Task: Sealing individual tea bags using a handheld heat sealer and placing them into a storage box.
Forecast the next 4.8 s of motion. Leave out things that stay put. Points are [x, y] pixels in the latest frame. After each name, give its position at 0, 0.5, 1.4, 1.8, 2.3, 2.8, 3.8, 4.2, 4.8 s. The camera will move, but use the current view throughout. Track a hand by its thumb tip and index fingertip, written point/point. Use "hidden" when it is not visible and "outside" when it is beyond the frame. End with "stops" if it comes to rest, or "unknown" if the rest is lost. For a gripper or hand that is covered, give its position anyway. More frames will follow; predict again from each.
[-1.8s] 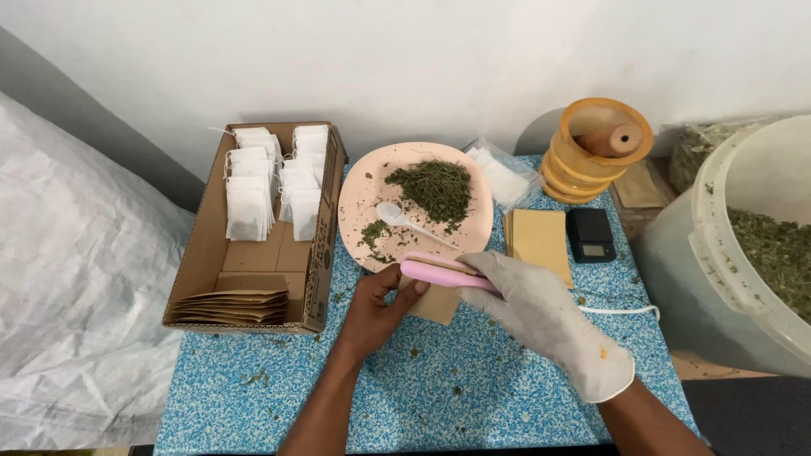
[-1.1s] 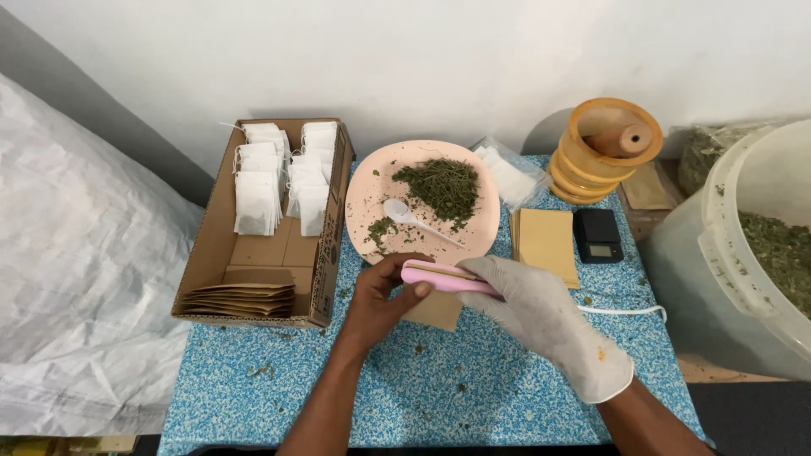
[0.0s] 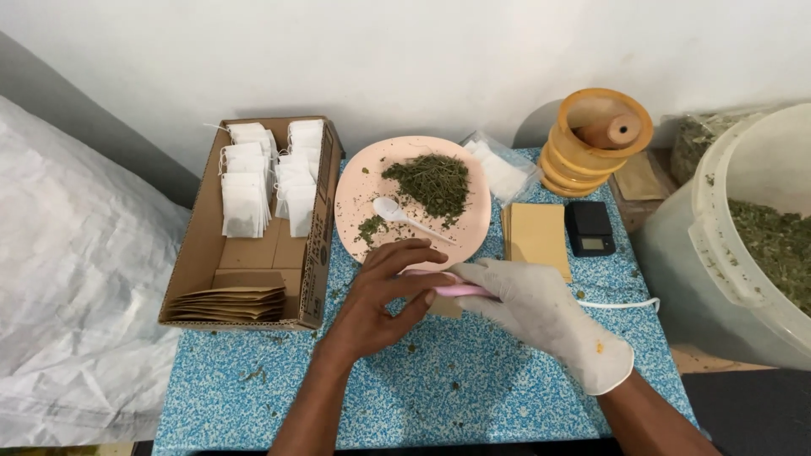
pink handheld heat sealer: [456, 286] [461, 279] [459, 278] [459, 273] stops
brown paper pouch: [442, 303] [444, 289] [439, 281] [432, 292] [431, 299] stops
left hand: [434, 289]/[451, 282] [447, 290]/[455, 284] [439, 284]/[414, 273] [434, 295]/[432, 264] [418, 279]/[425, 294] stops

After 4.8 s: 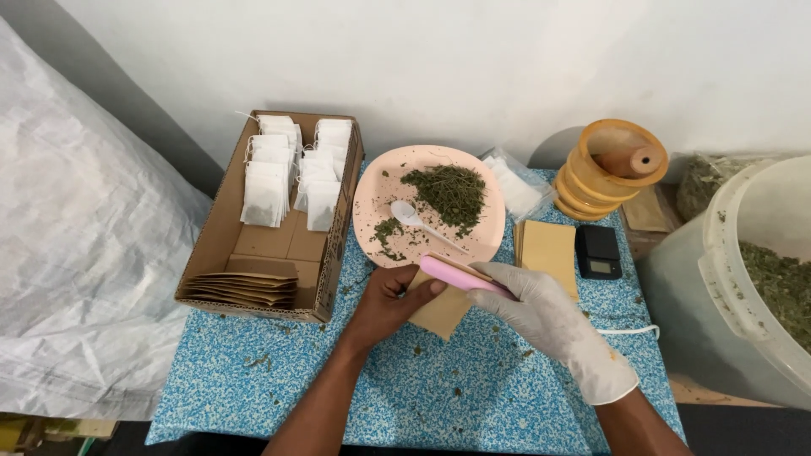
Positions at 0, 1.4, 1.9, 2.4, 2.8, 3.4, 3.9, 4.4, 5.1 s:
left hand: [439, 284]/[442, 295] [442, 282]/[444, 292] [437, 284]/[438, 293] [436, 282]/[439, 290] [433, 280]/[436, 292] [432, 280]/[435, 288] [444, 292]/[440, 254] [443, 288]/[450, 289] [435, 287]/[437, 293]

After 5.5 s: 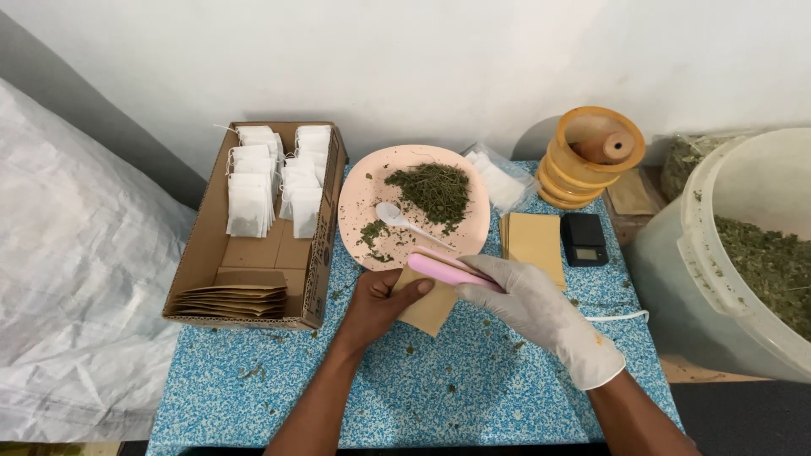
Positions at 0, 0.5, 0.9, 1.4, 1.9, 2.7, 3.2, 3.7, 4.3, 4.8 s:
pink handheld heat sealer: [460, 272] [459, 273] [458, 274] [459, 275] [460, 275] [459, 276] [460, 274] [458, 278] [460, 290] [461, 287]
left hand: [423, 285]/[425, 290] [437, 303]/[439, 290] [439, 303]/[441, 290] [430, 302]/[435, 295] [419, 281]/[421, 314] [422, 278]/[415, 313] [411, 266]/[422, 305] [419, 291]/[415, 260] [450, 299]/[463, 288] [450, 296]/[462, 287]
right hand: [454, 293]/[454, 259] [454, 296]/[457, 260] [454, 297]/[457, 260] [458, 297]/[458, 259] [462, 293]/[461, 258] [456, 296]/[456, 262] [459, 293]/[461, 259] [457, 297]/[458, 262] [454, 304]/[446, 275] [458, 303]/[452, 275]

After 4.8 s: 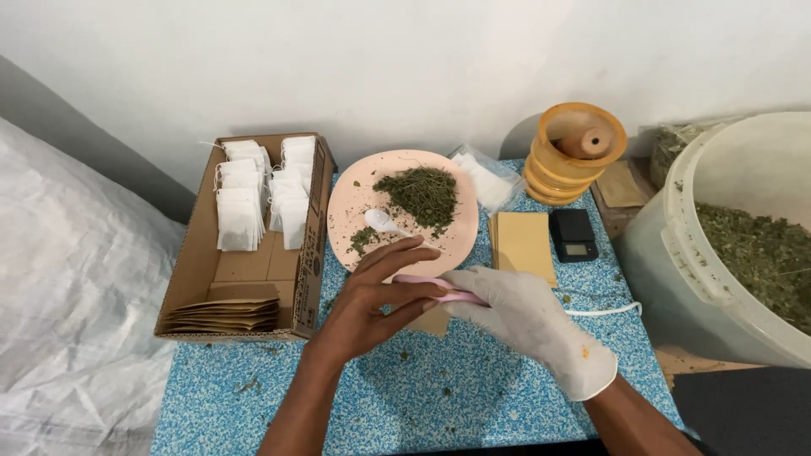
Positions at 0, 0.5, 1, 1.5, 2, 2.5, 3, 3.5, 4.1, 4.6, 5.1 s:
pink handheld heat sealer: [449, 291] [448, 290] [450, 292] [453, 289] [445, 294] [439, 305] [438, 303] [439, 295] [441, 294] [442, 296] [451, 289]
brown paper pouch: [427, 313] [423, 310] [426, 314] [428, 313] [421, 296] [418, 313] [417, 311] [412, 316] [415, 319] [414, 319] [406, 311]
left hand: [436, 301]/[447, 292] [415, 292]/[421, 285] [431, 301]/[438, 291] [426, 297]/[441, 290] [421, 317]/[426, 285] [415, 305]/[427, 282] [410, 306]/[425, 286] [410, 315]/[422, 310] [410, 310]/[418, 318] [412, 309]/[415, 324] [407, 304]/[404, 323]

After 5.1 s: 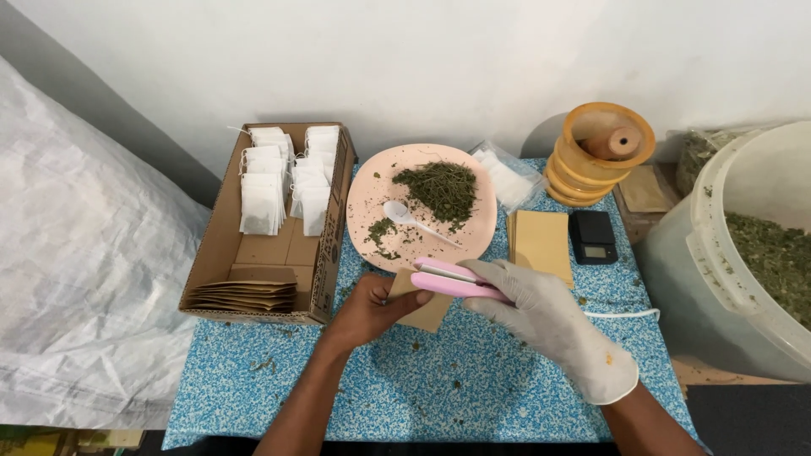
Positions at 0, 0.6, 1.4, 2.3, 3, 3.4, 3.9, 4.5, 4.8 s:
pink handheld heat sealer: [468, 281] [494, 271] [483, 312] stops
brown paper pouch: [421, 301] [395, 274] [393, 268] [404, 265] [423, 262] [442, 266] [446, 285] [292, 215] [267, 237]
left hand: [422, 295]/[417, 314] [403, 266]/[406, 283] [398, 261]/[404, 275] [395, 260]/[402, 279] [419, 255]/[433, 266] [402, 253]/[408, 219] [431, 284]/[441, 279] [270, 211]/[281, 200] [245, 237]/[253, 228]
right hand: [466, 305]/[458, 259] [491, 299]/[486, 247] [476, 337]/[476, 291] [473, 334]/[476, 291] [462, 275]/[460, 269] [478, 267]/[474, 254] [460, 280]/[456, 272] [480, 260]/[476, 250] [483, 262]/[474, 245]

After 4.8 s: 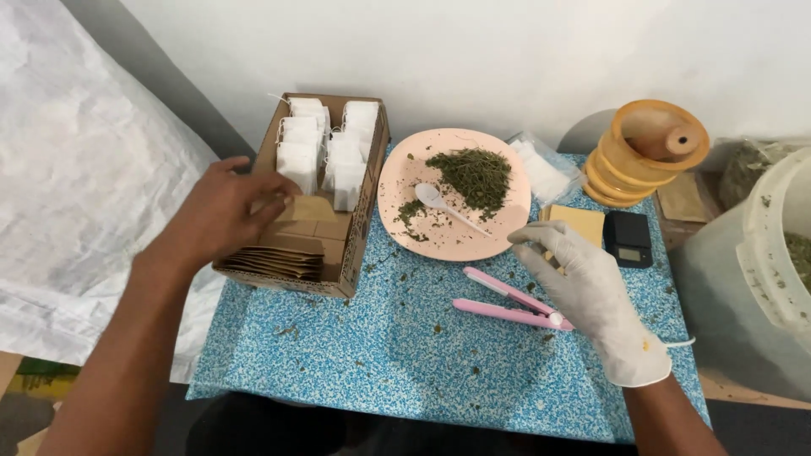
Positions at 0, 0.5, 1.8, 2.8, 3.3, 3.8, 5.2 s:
brown paper pouch: [299, 209] [282, 235] [282, 253] [294, 248] stops
white tea bag: [348, 186] [348, 186] [348, 186] [348, 186] [344, 179] [339, 174] [455, 229]
left hand: [283, 206]/[291, 198] [283, 232]/[281, 225] [303, 235]/[282, 272] [359, 196]/[329, 194] [349, 187]/[335, 188] [334, 172]/[327, 186] [449, 234]/[444, 236]
right hand: [520, 253]/[512, 235] [514, 252]/[507, 239] [505, 260]/[499, 249] [505, 259]/[501, 247] [505, 260]/[500, 248] [502, 261]/[499, 249] [511, 251]/[516, 207]

